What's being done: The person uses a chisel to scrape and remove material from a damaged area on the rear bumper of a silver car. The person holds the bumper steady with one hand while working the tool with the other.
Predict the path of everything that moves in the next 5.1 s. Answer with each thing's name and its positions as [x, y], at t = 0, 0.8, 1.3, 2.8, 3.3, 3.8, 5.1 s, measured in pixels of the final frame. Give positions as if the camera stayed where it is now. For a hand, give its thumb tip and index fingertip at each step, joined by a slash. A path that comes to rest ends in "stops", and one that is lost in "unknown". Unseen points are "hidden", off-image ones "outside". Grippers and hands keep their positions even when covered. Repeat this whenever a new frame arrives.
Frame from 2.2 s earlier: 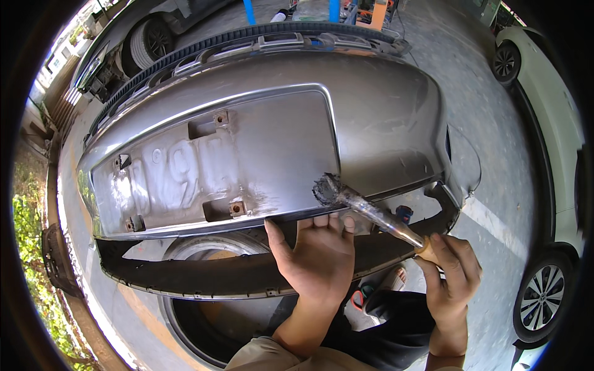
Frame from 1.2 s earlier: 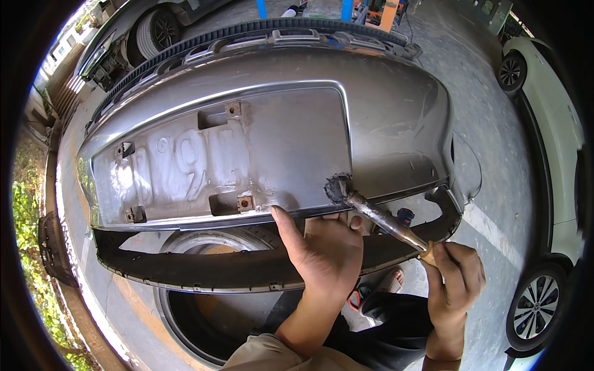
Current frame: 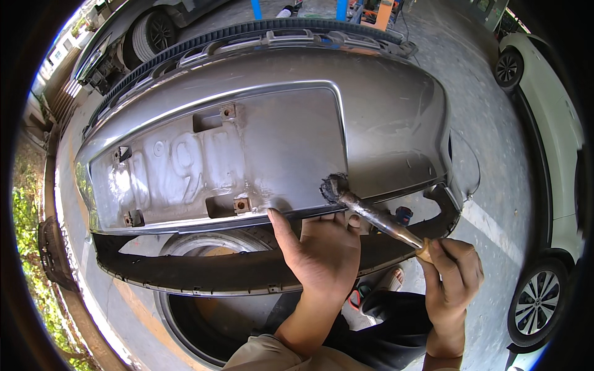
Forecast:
right hand: [420, 258]/[433, 244] [421, 256]/[435, 244] [423, 257]/[437, 242] [413, 268]/[421, 243] [422, 266]/[430, 245] [412, 258]/[415, 250] [411, 257]/[434, 228]

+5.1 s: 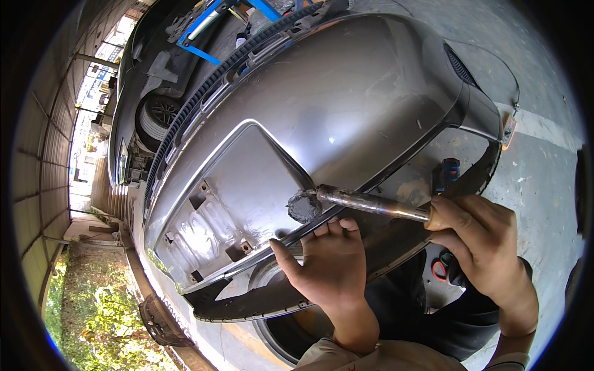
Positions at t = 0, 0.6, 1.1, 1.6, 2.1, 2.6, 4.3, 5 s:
metal chisel-tipped tool with wooden handle: [388, 208] [388, 208] [388, 210] [390, 214] [392, 218] [388, 215] [388, 233] [387, 238]
right hand: [432, 239]/[441, 200] [433, 240]/[440, 201] [434, 242]/[440, 202] [440, 237]/[445, 207] [441, 236]/[445, 216] [439, 234]/[443, 212] [432, 251]/[442, 230] [436, 250]/[442, 237]

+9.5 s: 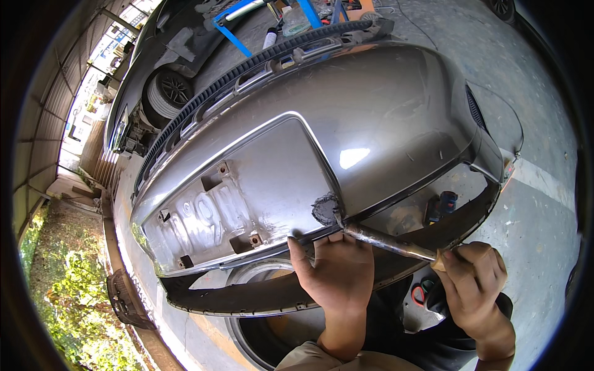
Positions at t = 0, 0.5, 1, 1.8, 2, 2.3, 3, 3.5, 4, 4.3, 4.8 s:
metal chisel-tipped tool with wooden handle: [399, 247] [399, 245] [399, 245] [399, 243] [399, 243] [399, 243] [398, 242] [398, 241] [398, 241] [398, 241] [409, 226]
right hand: [443, 266]/[449, 254] [442, 264]/[449, 252] [442, 264]/[449, 252] [442, 264]/[449, 251] [442, 263]/[449, 250] [442, 262]/[448, 251] [442, 262]/[448, 251] [442, 262]/[448, 250] [440, 261]/[448, 249] [440, 261]/[448, 249] [437, 261]/[451, 234]

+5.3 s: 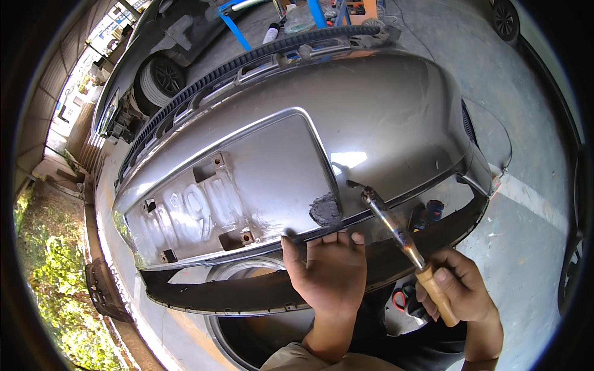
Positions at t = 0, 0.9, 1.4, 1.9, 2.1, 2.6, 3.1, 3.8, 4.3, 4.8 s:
metal chisel-tipped tool with wooden handle: [403, 241] [429, 272] [400, 298] [378, 300] [374, 298] [354, 300] [349, 303] [421, 261] [410, 239] [391, 241]
left hand: [277, 243]/[314, 222] [290, 246]/[323, 216] [285, 242]/[320, 208] [281, 249]/[320, 206] [284, 249]/[319, 205] [292, 246]/[320, 205] [291, 247]/[323, 207] [269, 253]/[307, 220] [259, 253]/[299, 219] [263, 251]/[306, 219]
right hand: [438, 272]/[422, 269] [455, 309]/[440, 291] [425, 333]/[421, 327] [405, 337]/[389, 336] [399, 337]/[378, 326] [363, 341]/[370, 341] [338, 341]/[362, 339] [452, 299]/[434, 281] [433, 273]/[446, 250] [432, 269]/[428, 251]

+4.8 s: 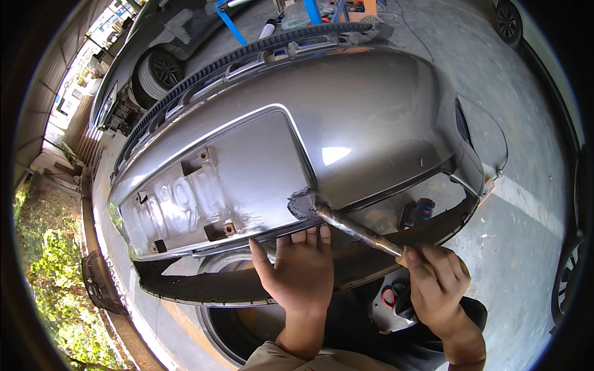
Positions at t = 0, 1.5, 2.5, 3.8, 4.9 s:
metal chisel-tipped tool with wooden handle: [373, 239] [377, 238] [369, 245] [365, 253] [359, 261]
right hand: [414, 270]/[410, 251] [398, 279]/[408, 250] [394, 288]/[400, 257] [386, 295]/[398, 266] [385, 296]/[396, 269]

